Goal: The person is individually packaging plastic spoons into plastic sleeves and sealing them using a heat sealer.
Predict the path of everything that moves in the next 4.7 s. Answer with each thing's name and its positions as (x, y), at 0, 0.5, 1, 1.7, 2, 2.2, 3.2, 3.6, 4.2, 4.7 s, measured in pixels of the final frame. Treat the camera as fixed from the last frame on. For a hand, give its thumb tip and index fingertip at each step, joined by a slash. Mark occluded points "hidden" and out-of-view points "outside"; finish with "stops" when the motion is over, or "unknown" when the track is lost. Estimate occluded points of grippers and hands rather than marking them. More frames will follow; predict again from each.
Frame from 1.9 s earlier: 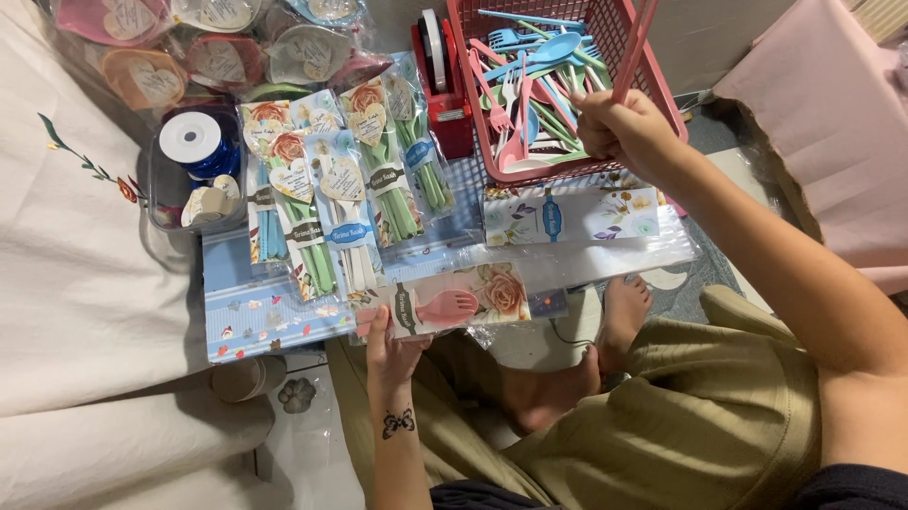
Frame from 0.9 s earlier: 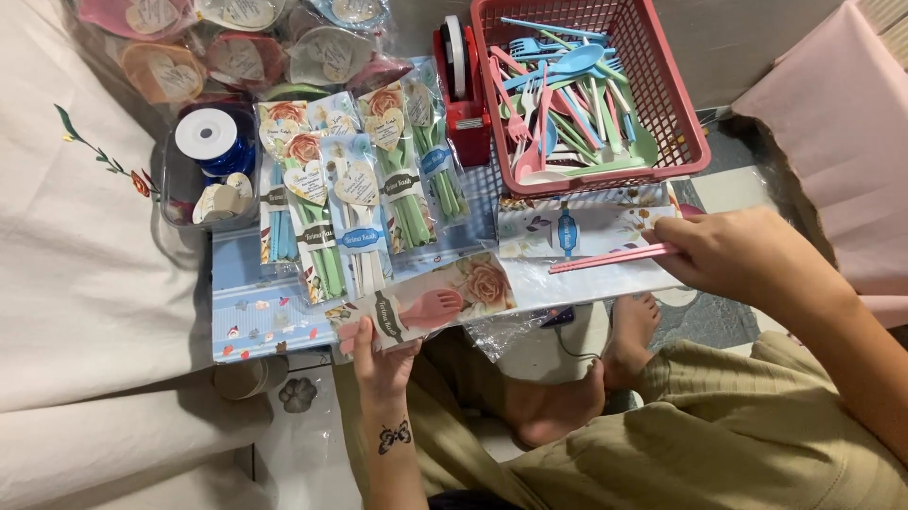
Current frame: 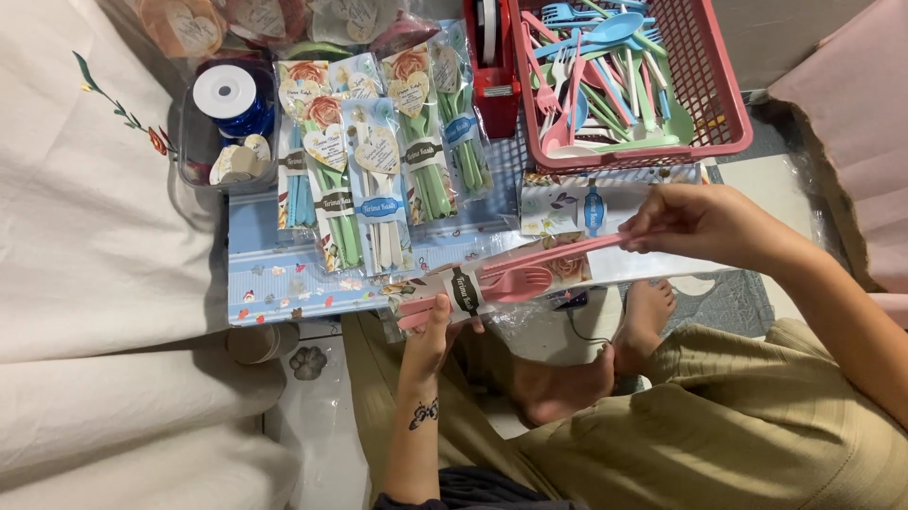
pink cutlery packet with rose card: (491, 285) (495, 281) (508, 281) (502, 275) (521, 282) (524, 283) (517, 282) (528, 314) (446, 376) (386, 379)
pair of pink chopsticks: (553, 255) (523, 259) (520, 264) (510, 265) (524, 268) (527, 269) (518, 269) (523, 301) hidden hidden
left hand: (443, 295)/(480, 303) (459, 293)/(467, 309) (475, 301)/(481, 310) (461, 291)/(469, 311) (479, 301)/(495, 334) (487, 326)/(494, 317) (485, 299)/(498, 332) (392, 354)/(449, 294) (438, 402)/(452, 355) (375, 411)/(394, 377)
right hand: (641, 250)/(639, 239) (627, 232)/(591, 229) (618, 243)/(605, 236) (619, 256)/(607, 242) (608, 253)/(625, 223) (596, 264)/(601, 234) (596, 260)/(591, 241) (616, 261)/(604, 255) (402, 252)/(395, 250) (234, 126)/(244, 128)

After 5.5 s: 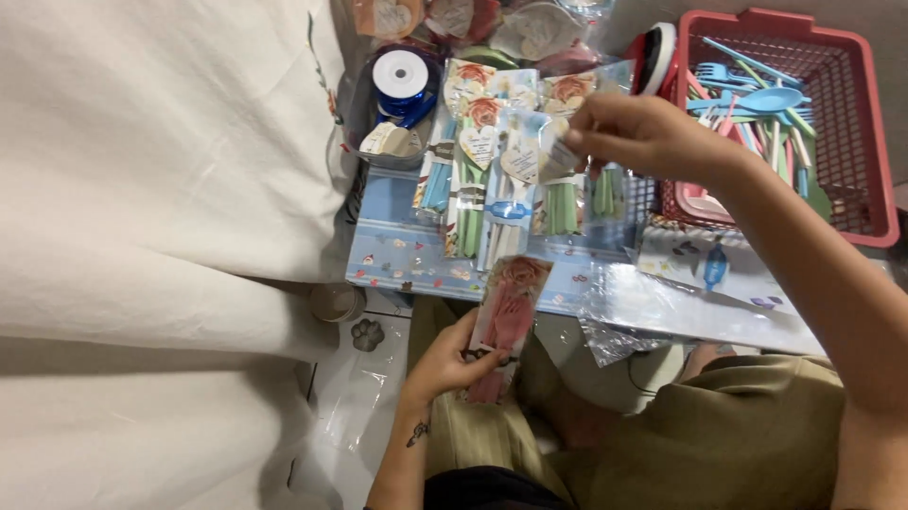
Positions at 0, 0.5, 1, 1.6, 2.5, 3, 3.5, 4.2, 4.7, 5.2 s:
pink cutlery packet with rose card: (505, 327) (577, 324) (590, 324) (615, 332) (604, 337) (643, 358) (626, 352) (629, 352) (627, 340) (623, 340)
heart-shaped paper tag: (559, 160) (677, 256) (656, 316) hidden hidden hidden hidden hidden hidden hidden
left hand: (507, 357)/(507, 320) (570, 356)/(573, 332) (567, 344)/(582, 319) (592, 363)/(597, 333) (606, 362)/(615, 326) (630, 355)/(644, 325) (616, 423)/(617, 421) (622, 464)/(639, 433) (617, 445)/(642, 401) (615, 444)/(638, 407)
right hand: (574, 140)/(575, 152) (709, 259)/(701, 253) (683, 315)/(683, 319) (677, 330)/(656, 326) (709, 378)/(693, 319) (710, 388)/(697, 377) (700, 414)/(692, 408) (672, 400)/(675, 394) (668, 386)/(665, 370) (679, 165)/(681, 115)

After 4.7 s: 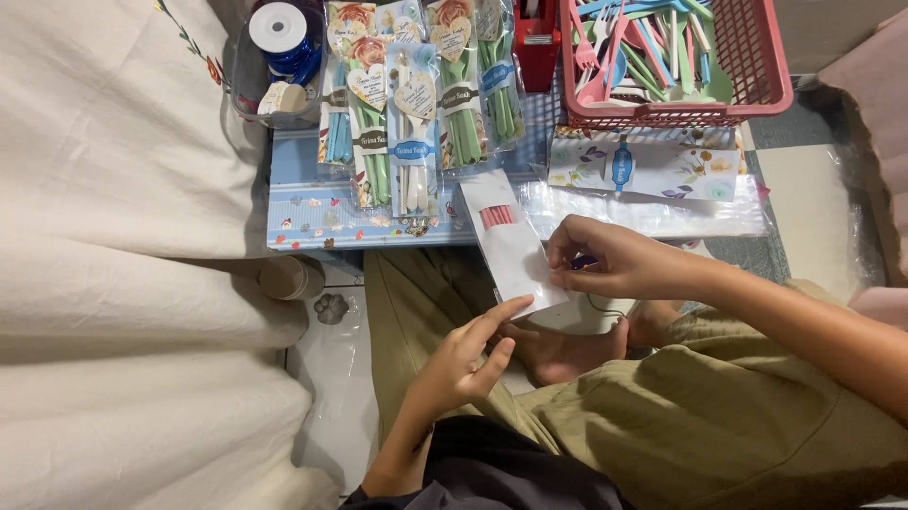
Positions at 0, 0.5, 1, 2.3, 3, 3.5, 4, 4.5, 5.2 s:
right hand: (558, 281)/(558, 268) (552, 64)/(546, 11) (539, 41)/(528, 4) (535, 20)/(522, 20) (528, 8)/outside outside (535, 41)/(533, 36) (537, 75)/(533, 73) (546, 71)/(535, 76)

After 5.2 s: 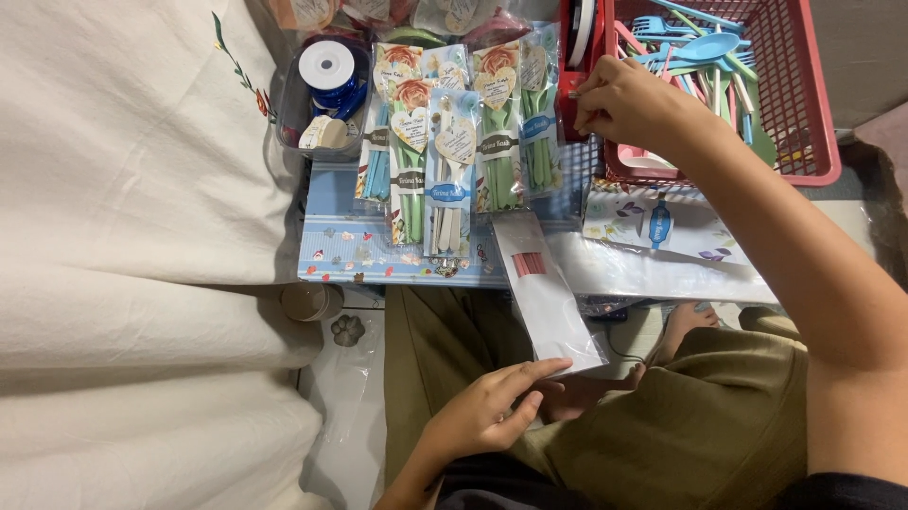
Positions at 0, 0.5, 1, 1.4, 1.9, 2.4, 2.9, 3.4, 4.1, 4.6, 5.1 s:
left hand: (538, 399)/(566, 365) (536, 397)/(563, 363) (537, 400)/(563, 366) (537, 400)/(564, 366) (536, 398)/(564, 364) (533, 387)/(559, 353) (535, 384)/(560, 352) (524, 376)/(551, 342) (514, 376)/(542, 343) (507, 373)/(539, 341) (506, 372)/(540, 345)
right hand: (592, 125)/(580, 128) (594, 120)/(582, 126) (600, 124)/(589, 116) (589, 125)/(586, 129) (595, 125)/(592, 118) (634, 206)/(602, 202) (636, 248)/(612, 212) (621, 285)/(565, 262) (599, 295)/(543, 310) (595, 299)/(545, 331) (601, 287)/(543, 320)

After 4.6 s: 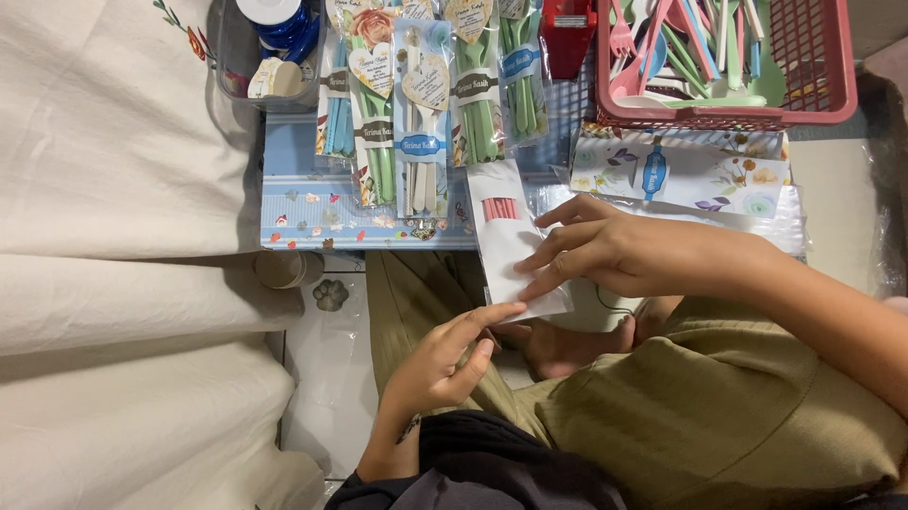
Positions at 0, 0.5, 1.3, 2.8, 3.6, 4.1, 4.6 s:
pink cutlery packet with rose card: (514, 241) (512, 243) (510, 345) (295, 196) (302, 209) stops
empty clear plastic sleeve: hidden hidden hidden hidden hidden (563, 224) (537, 309)
left hand: (484, 344)/(518, 308) (483, 343)/(519, 312) (476, 498)/(516, 468) (340, 264)/(341, 230) (561, 366)/(584, 337) (575, 375)/(601, 350) (461, 334)/(482, 354)
right hand: (579, 260)/(524, 298) (586, 247)/(524, 284) (505, 241)/(446, 229) (571, 264)/(543, 246) (586, 260)/(599, 242) (579, 257)/(594, 245) (534, 396)/(534, 391)

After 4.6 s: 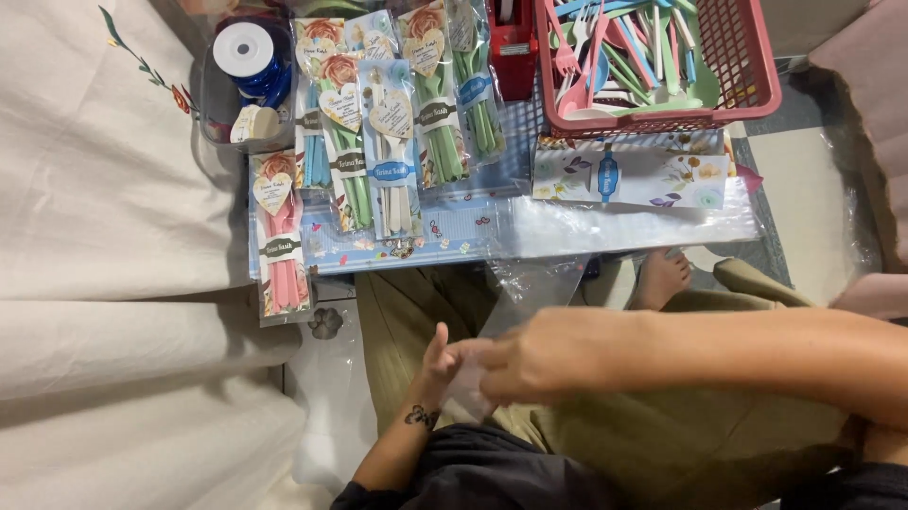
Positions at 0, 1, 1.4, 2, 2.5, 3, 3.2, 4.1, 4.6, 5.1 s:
empty clear plastic sleeve: (518, 315) (536, 412) (445, 282) (470, 175) (482, 188) (482, 191) (480, 199) (484, 183) (480, 193) (486, 199)
floral backing card with blue label: (629, 178) (632, 177) (652, 176) (675, 246) (670, 242) (669, 243) (666, 253) (660, 250) (674, 218) (661, 206)
left hand: (453, 348)/(475, 366) (515, 440)/(507, 444) (408, 279)/(414, 293) (464, 170)/(457, 189) (477, 175)/(473, 203) (477, 178)/(471, 212) (480, 187)/(481, 202) (481, 187)/(480, 206) (489, 203)/(486, 223) (534, 213)/(555, 194)
right hand: (509, 392)/(509, 387) (614, 209)/(618, 176) (633, 204)/(633, 178) (675, 298)/(665, 253) (667, 292)/(662, 252) (667, 291)/(654, 255) (663, 303)/(650, 266) (649, 296)/(624, 254) (659, 264)/(649, 231) (640, 252)/(674, 199)

